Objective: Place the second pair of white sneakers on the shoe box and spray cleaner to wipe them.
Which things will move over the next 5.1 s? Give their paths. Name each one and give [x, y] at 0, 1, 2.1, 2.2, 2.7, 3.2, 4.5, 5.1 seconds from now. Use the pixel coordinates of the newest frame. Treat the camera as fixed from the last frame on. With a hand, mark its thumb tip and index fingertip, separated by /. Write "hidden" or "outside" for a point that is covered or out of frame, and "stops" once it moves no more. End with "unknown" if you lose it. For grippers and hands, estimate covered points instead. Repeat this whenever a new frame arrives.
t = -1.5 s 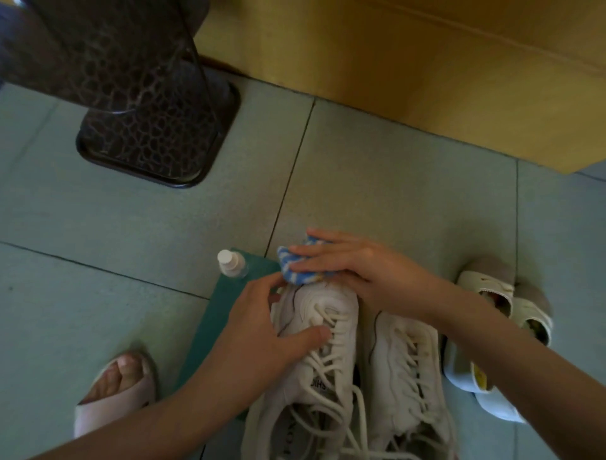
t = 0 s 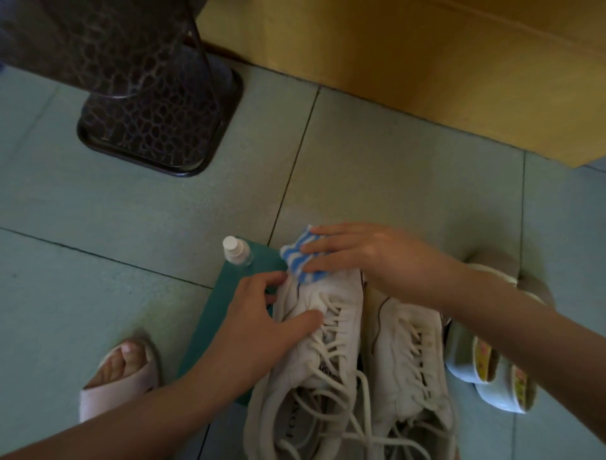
blue and white striped cloth: [303, 256] [300, 263] [340, 247] [339, 247] [334, 268] [367, 196] [353, 253] [345, 259]
white lace-up sneaker: [311, 365] [308, 359] [313, 363] [311, 363] [288, 366] [284, 365] [289, 367] [292, 363]
left hand: [320, 308]/[287, 266] [324, 310]/[292, 275] [376, 360]/[306, 246] [363, 355]/[304, 247] [305, 354]/[298, 272] [297, 352]/[290, 266] [304, 347]/[293, 272] [301, 343]/[289, 269]
right hand: [340, 269]/[308, 266] [312, 295]/[297, 282] [369, 278]/[338, 244] [364, 278]/[337, 245] [351, 328]/[324, 272] [390, 213]/[354, 180] [362, 262]/[346, 246] [363, 272]/[339, 253]

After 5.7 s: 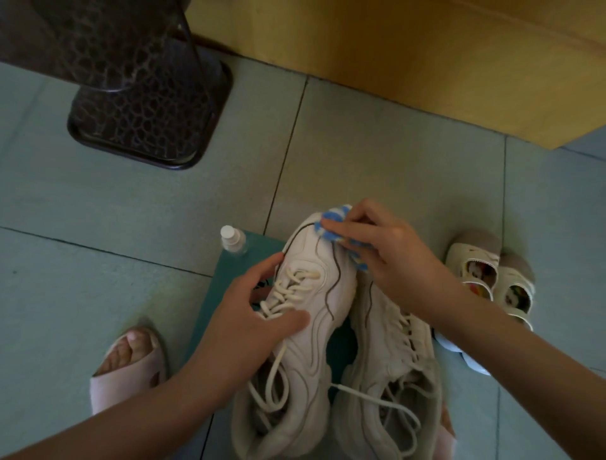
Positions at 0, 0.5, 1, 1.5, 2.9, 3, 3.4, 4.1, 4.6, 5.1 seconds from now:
blue and white striped cloth: [337, 228] [337, 215] [341, 283] [345, 225] [338, 276] [340, 275] [342, 307] [338, 274] [357, 265] [331, 250]
white lace-up sneaker: [294, 337] [294, 338] [293, 338] [296, 336] [285, 346] stops
left hand: [309, 314]/[289, 251] [311, 319]/[287, 250] [311, 319]/[287, 252] [308, 318]/[289, 251] [302, 339]/[291, 271] [302, 339]/[293, 272] [307, 335]/[291, 271] [306, 337]/[293, 272] [306, 340]/[295, 273] [306, 331]/[292, 270]
right hand: [349, 242]/[324, 222] [332, 197]/[309, 185] [353, 295]/[322, 283] [352, 228]/[328, 209] [328, 244]/[318, 232] [328, 247]/[317, 235] [330, 279]/[311, 260] [331, 252]/[325, 245] [359, 238]/[338, 217] [336, 252]/[319, 233]

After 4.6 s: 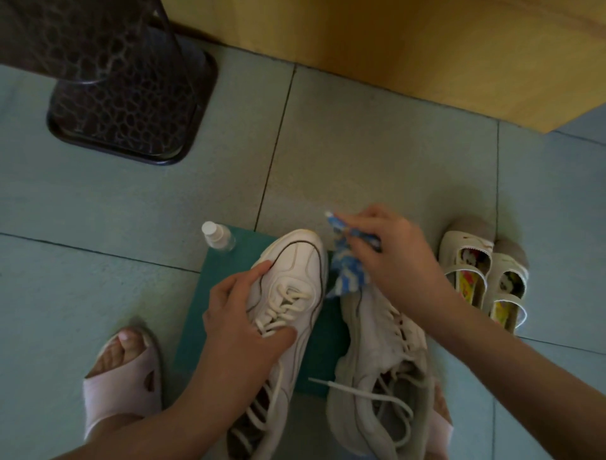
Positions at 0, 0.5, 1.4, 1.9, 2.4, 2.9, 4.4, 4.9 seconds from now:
blue and white striped cloth: [347, 256] [321, 242] [275, 207] [315, 260] [264, 265] [299, 239] outside outside
white lace-up sneaker: [276, 340] [276, 339] [277, 339] [273, 344] [271, 343] [264, 353] [254, 361] [270, 359]
left hand: [297, 334]/[283, 266] [297, 325]/[280, 263] [295, 324]/[268, 262] [298, 329]/[259, 260] [295, 325]/[246, 280] [281, 329]/[252, 282] [244, 309]/[241, 309] [267, 310]/[262, 314]
right hand: [348, 229]/[327, 208] [326, 244]/[309, 225] [303, 228]/[275, 218] [351, 277]/[313, 271] [287, 283]/[269, 285] [340, 237]/[296, 237] outside/[230, 455] outside

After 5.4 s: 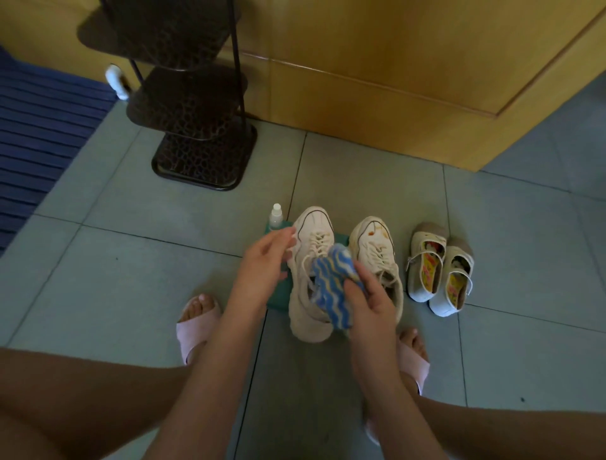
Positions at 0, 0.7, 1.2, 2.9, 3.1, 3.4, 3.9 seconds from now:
blue and white striped cloth: [334, 285] [284, 240] [313, 209] hidden [325, 356] [267, 293] [339, 202]
left hand: [287, 227]/[299, 228] [281, 241]/[286, 238] [314, 215]/[318, 201] unknown
right hand: [343, 280]/[346, 256] [305, 258]/[326, 228] [317, 258]/[325, 234] [316, 254]/[324, 236] [315, 254]/[324, 235] [313, 254]/[323, 240] [342, 198]/[341, 184]

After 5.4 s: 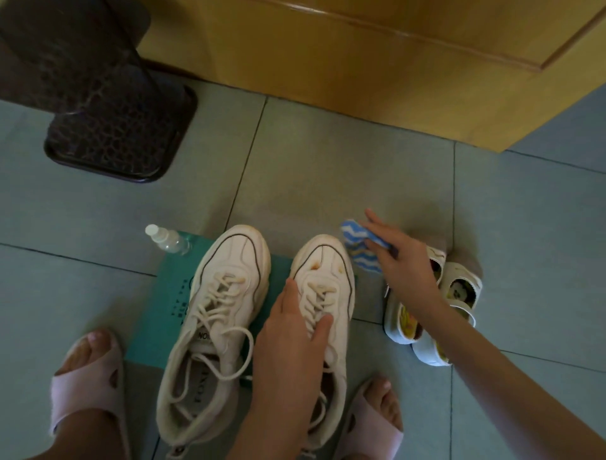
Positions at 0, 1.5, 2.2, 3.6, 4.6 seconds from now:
blue and white striped cloth: [363, 245] [323, 268] [331, 257] [335, 258] [349, 286]
left hand: [328, 300]/[287, 259] [325, 302]/[287, 262] [322, 301]/[285, 263] [315, 301]/[287, 266] [311, 301]/[288, 269]
right hand: [370, 239]/[359, 216] [336, 274]/[312, 268] [345, 262]/[326, 259] [337, 271]/[326, 247] [369, 307]/[342, 287]

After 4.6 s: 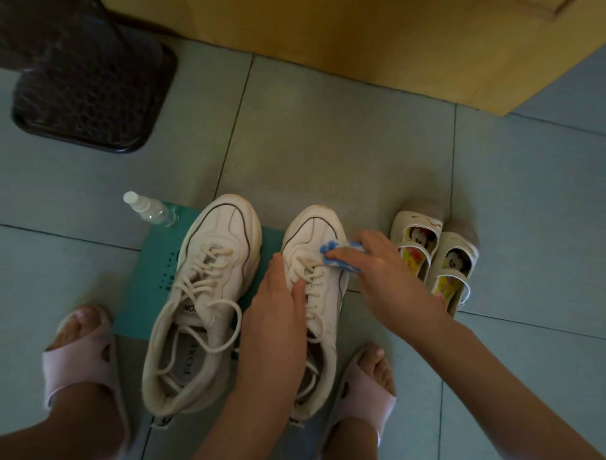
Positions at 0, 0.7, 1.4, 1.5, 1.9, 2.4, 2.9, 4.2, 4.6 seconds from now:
blue and white striped cloth: [341, 256] [321, 240] [311, 238] [316, 238] [309, 239] [354, 201] [342, 248] [372, 279] [293, 217]
left hand: [300, 271]/[277, 239] [301, 270]/[277, 238] [301, 272]/[276, 240] [302, 273]/[279, 239] [300, 273]/[277, 239] [301, 271]/[281, 237] [300, 273]/[281, 240] [336, 307]/[285, 242] [332, 306]/[288, 242]
right hand: [362, 276]/[334, 257] [336, 243]/[311, 237] [325, 247]/[300, 240] [334, 248]/[308, 237] [323, 241]/[298, 238] [368, 206]/[335, 181] [359, 264]/[334, 233] [382, 291]/[362, 251] [316, 240]/[292, 228]

